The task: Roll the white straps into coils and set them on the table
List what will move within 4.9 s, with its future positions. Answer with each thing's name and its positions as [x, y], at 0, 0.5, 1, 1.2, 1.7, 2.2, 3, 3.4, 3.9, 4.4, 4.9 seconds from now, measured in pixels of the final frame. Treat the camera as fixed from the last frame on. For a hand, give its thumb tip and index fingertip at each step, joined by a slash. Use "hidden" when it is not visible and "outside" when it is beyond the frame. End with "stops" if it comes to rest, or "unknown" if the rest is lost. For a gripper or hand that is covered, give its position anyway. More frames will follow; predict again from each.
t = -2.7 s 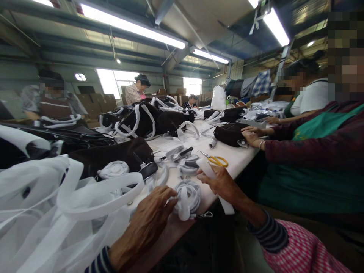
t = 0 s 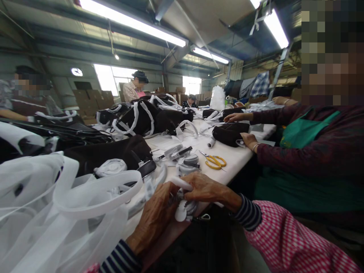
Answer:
left hand: [187, 209]/[187, 190] [179, 198]/[180, 199] [179, 200]/[183, 198] [178, 200]/[182, 203] [179, 199]/[182, 203] [178, 202]/[185, 207] [177, 200]/[182, 205] [177, 203]/[184, 207] [175, 204]/[184, 205] [177, 203]/[184, 208] [176, 201]/[176, 199]
right hand: [185, 197]/[182, 196] [189, 198]/[183, 196] [184, 196]/[182, 193] [186, 187]/[179, 183] [189, 191]/[182, 186] [182, 190]/[182, 185] [190, 186]/[185, 188] [186, 188]/[183, 192] [183, 194]/[180, 194] [182, 191]/[181, 194] [183, 193]/[179, 199]

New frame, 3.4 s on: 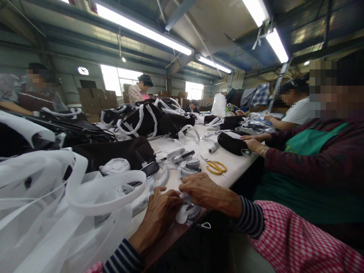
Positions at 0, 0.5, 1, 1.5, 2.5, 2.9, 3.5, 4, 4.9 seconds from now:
left hand: [180, 204]/[186, 209] [178, 205]/[186, 207] [180, 204]/[186, 210] [179, 203]/[179, 200] [174, 200]/[178, 186] [178, 197]/[180, 196] [176, 194]/[179, 197] [179, 196]/[187, 193] [190, 201]/[193, 204]
right hand: [189, 191]/[185, 194] [185, 197]/[182, 197] [184, 193]/[183, 196] [185, 195]/[182, 200] [188, 194]/[177, 186] [192, 190]/[190, 193] [189, 195]/[188, 194] [192, 194]/[190, 196] [192, 198]/[192, 197]

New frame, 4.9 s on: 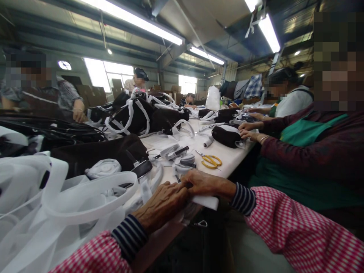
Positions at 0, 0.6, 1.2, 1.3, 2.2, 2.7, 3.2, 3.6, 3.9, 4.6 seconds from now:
coiled white-wrapped strap with metal clips: [188, 206] [185, 207] [184, 206] [184, 206] [184, 207] [184, 208] [184, 204] [190, 203] [186, 199] [184, 198]
left hand: [185, 199]/[188, 201] [184, 197]/[183, 198] [183, 195]/[183, 194] [183, 196]/[182, 194] [184, 197]/[183, 196] [184, 194]/[183, 194] [175, 193]/[177, 194] [186, 218]/[192, 206] [185, 215]/[191, 201] [191, 212]/[195, 212]
right hand: [187, 195]/[187, 194] [192, 194]/[187, 198] [193, 196]/[189, 194] [194, 196]/[189, 194] [195, 194]/[187, 198] [186, 203]/[186, 202] [183, 200]/[186, 197] stops

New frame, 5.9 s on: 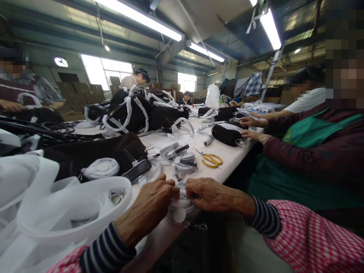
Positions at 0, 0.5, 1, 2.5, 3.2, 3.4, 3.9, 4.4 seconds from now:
coiled white-wrapped strap with metal clips: [183, 206] [182, 208] [181, 209] [182, 205] [186, 207] [187, 209] [184, 208] [181, 213]
left hand: [171, 198]/[176, 205] [180, 201]/[180, 215] [174, 200]/[177, 214] [173, 195]/[177, 205] [178, 198]/[181, 196] [182, 201]/[184, 202] [178, 204]/[183, 205] [182, 206]/[178, 201]
right hand: [194, 203]/[188, 201] [189, 203]/[187, 201] [191, 206]/[187, 201] [195, 207]/[182, 208] [196, 205]/[184, 196] [196, 206]/[183, 199] [195, 205]/[185, 199] [185, 206]/[178, 206]

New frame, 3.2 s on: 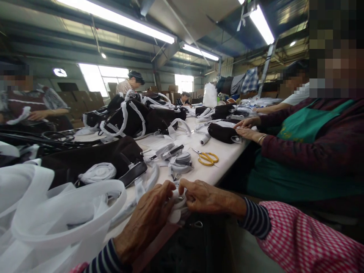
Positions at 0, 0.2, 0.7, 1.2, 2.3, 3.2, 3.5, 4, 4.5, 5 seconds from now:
coiled white-wrapped strap with metal clips: [179, 206] [179, 207] [177, 207] [173, 212] [170, 213] [177, 200] [175, 200] [179, 201] [183, 195] [175, 201]
left hand: [172, 198]/[175, 196] [175, 200]/[178, 201] [172, 203]/[177, 205] [174, 204]/[171, 200] [164, 212]/[166, 206] [174, 223]/[181, 212] [173, 221]/[181, 213] [172, 224]/[180, 205] [203, 192]/[200, 176] [175, 193]/[176, 173]
right hand: [190, 203]/[178, 195] [190, 204]/[177, 198] [190, 203]/[180, 198] [178, 205]/[172, 206] [178, 208]/[175, 214] [198, 207]/[182, 187] [205, 218]/[181, 196] [205, 214]/[179, 198] [207, 207]/[196, 188] [200, 217]/[196, 192]

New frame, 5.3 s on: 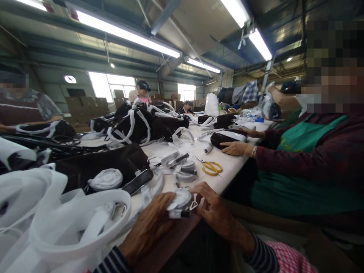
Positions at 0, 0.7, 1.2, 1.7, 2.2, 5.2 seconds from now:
coiled white-wrapped strap with metal clips: [181, 202] [163, 191] [163, 193] [165, 197] [169, 201] hidden
left hand: [177, 217]/[180, 198] [161, 184]/[167, 189] [161, 185]/[168, 188] [165, 201]/[172, 193] [170, 211]/[171, 195] unknown
right hand: [190, 204]/[188, 195] [167, 189]/[165, 183] [169, 192]/[165, 185] [167, 191]/[162, 190] [175, 214]/[168, 203] [109, 232]/[72, 241]

